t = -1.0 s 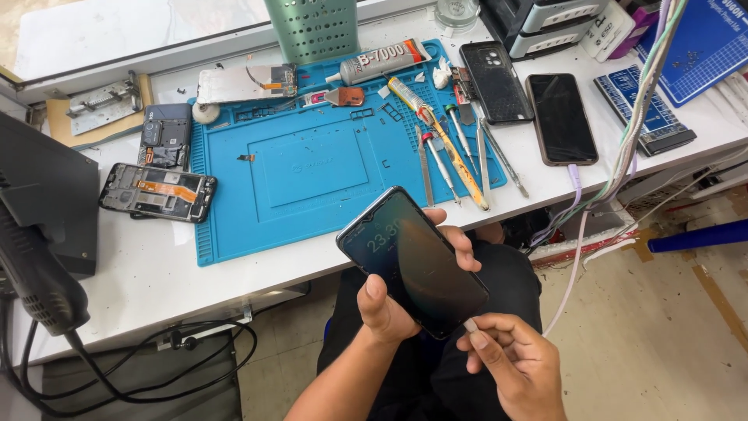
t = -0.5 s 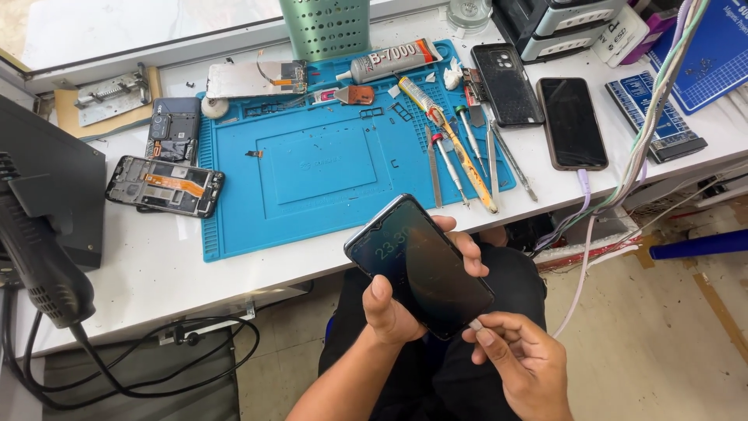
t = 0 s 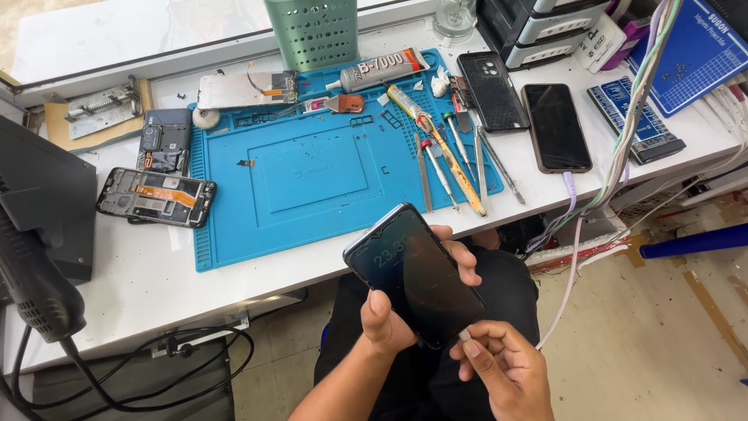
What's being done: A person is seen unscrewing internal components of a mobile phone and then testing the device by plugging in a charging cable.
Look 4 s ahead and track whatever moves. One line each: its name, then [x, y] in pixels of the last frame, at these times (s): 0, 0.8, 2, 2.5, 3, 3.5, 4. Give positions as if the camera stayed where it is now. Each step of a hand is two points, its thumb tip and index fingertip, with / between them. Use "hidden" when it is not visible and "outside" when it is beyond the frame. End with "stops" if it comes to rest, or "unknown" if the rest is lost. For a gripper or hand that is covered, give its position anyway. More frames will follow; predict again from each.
black smartphone with lit clock screen: [415, 275] [419, 280] [417, 284] [417, 285] [422, 287] [423, 288] [429, 293]
left hand: [381, 296]/[447, 231] [391, 303]/[452, 234] [382, 306]/[449, 238] [369, 294]/[449, 238] [376, 298]/[454, 242] [381, 304]/[457, 242] [394, 318]/[462, 245]
right hand: [469, 341]/[463, 336] [475, 344]/[469, 338] [471, 348]/[467, 345] [475, 351]/[469, 348] [477, 351]/[470, 347] stops

